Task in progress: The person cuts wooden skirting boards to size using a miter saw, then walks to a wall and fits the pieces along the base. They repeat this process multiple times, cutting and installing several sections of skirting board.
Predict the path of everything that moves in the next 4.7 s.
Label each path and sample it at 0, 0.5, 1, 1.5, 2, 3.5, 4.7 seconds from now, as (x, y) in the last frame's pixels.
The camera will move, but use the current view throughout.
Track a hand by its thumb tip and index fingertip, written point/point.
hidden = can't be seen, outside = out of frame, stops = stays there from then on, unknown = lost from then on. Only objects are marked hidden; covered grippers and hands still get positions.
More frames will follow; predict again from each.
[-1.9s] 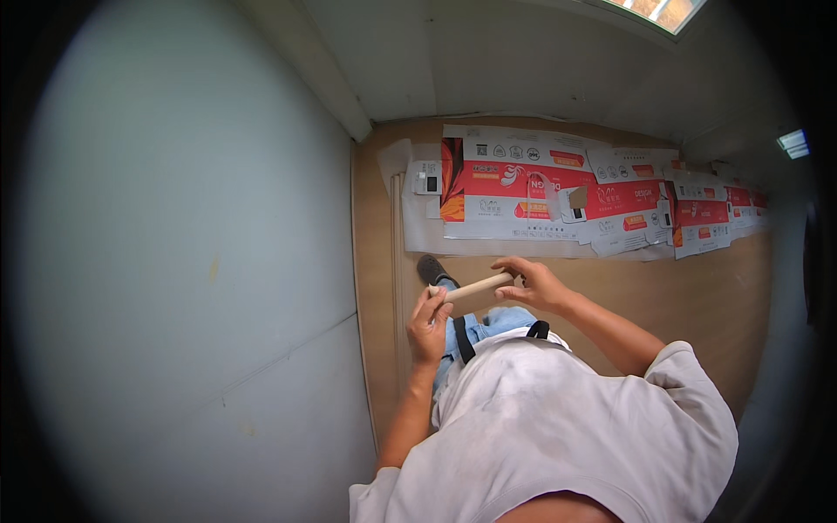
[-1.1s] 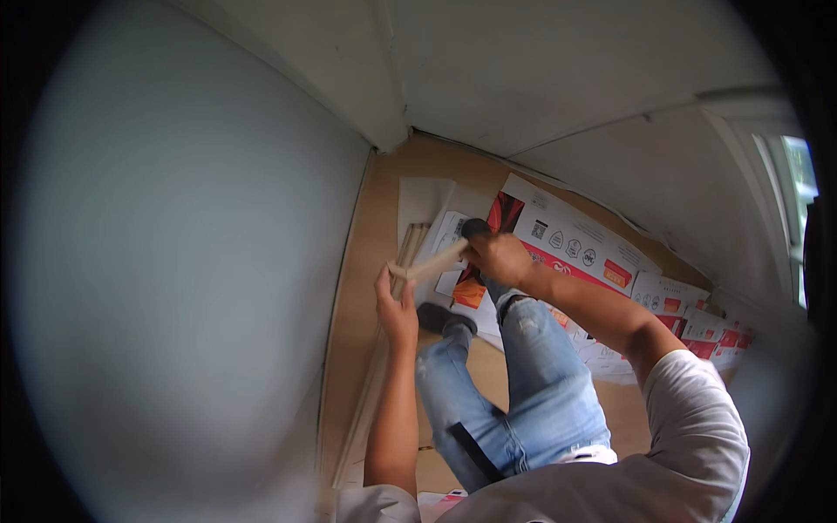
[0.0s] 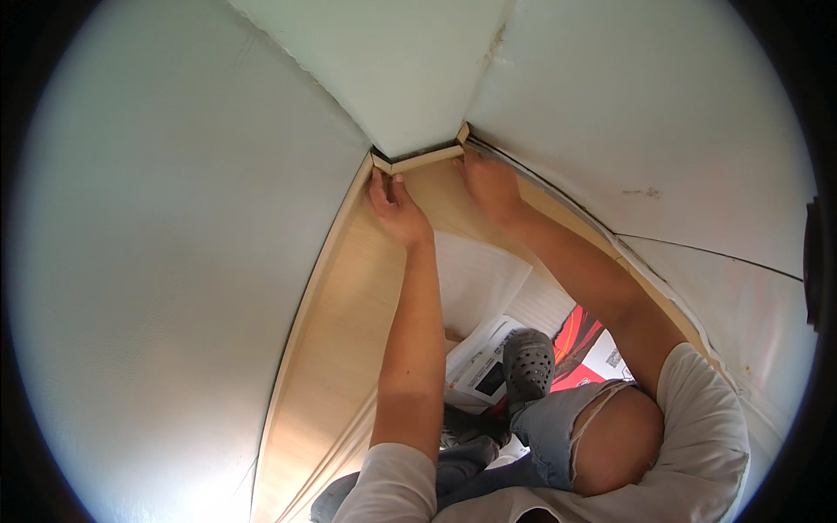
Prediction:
left hand: (397, 176)/(380, 166) (396, 174)/(385, 170) (394, 175)/(393, 180) (396, 172)/(393, 175) (397, 170)/(389, 170) (391, 173)/(378, 155) (396, 208)/(385, 188)
right hand: (457, 165)/(472, 162) (457, 159)/(476, 157) (454, 156)/(475, 147) (457, 152)/(478, 145) (459, 151)/(479, 144) (458, 152)/(478, 143) (480, 190)/(483, 185)

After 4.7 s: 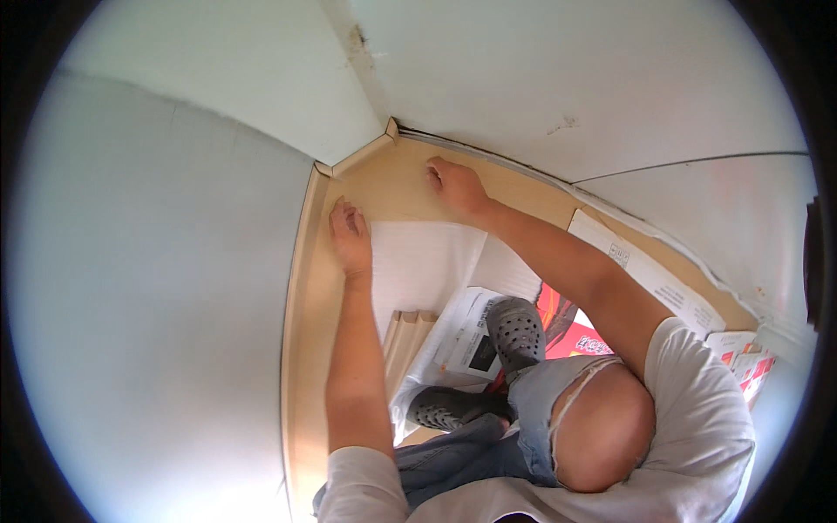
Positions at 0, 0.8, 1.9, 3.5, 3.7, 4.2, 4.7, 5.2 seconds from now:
left hand: (355, 212)/(341, 196) outside unknown
right hand: (427, 176)/(431, 171) (636, 437)/(635, 428) unknown

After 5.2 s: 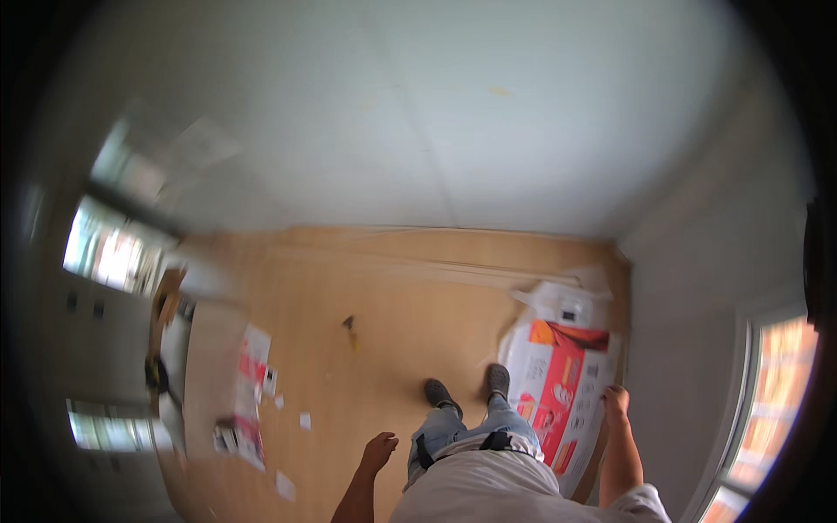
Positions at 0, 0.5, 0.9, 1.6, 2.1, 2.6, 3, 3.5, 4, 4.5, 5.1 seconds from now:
left hand: (391, 444)/(389, 440) (418, 459)/(416, 457) (388, 451)/(391, 451) (361, 472)/(369, 470) (334, 468)/(340, 466) (227, 455)/(232, 453) (215, 459)/(221, 457) (203, 475)/(207, 473) (198, 491)/(202, 490) (197, 506)/(201, 505) (188, 517)/(191, 516)
right hand: (598, 390)/(595, 392) (545, 358)/(551, 364) (465, 356)/(473, 359) (371, 336)/(373, 336) (285, 325)/(288, 326) (257, 375)/(260, 374) (248, 370)/(250, 370) (195, 421)/(197, 421) (199, 451)/(200, 451) (194, 488)/(196, 486) (178, 508)/(184, 508)

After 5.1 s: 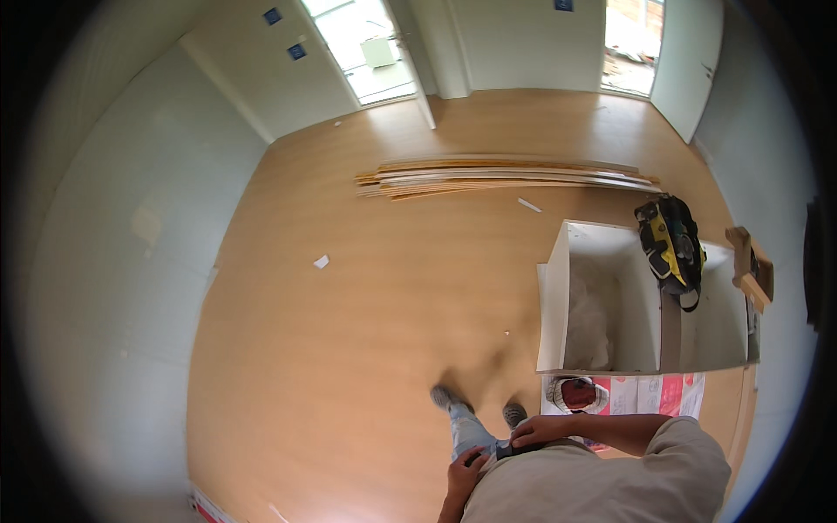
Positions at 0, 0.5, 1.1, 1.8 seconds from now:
left hand: (485, 456)/(480, 447) (353, 420)/(360, 412) (400, 276)/(404, 276) (420, 219)/(420, 225)
right hand: (515, 445)/(510, 443) (518, 369)/(514, 363) (491, 407)/(496, 424) (529, 325)/(536, 334)

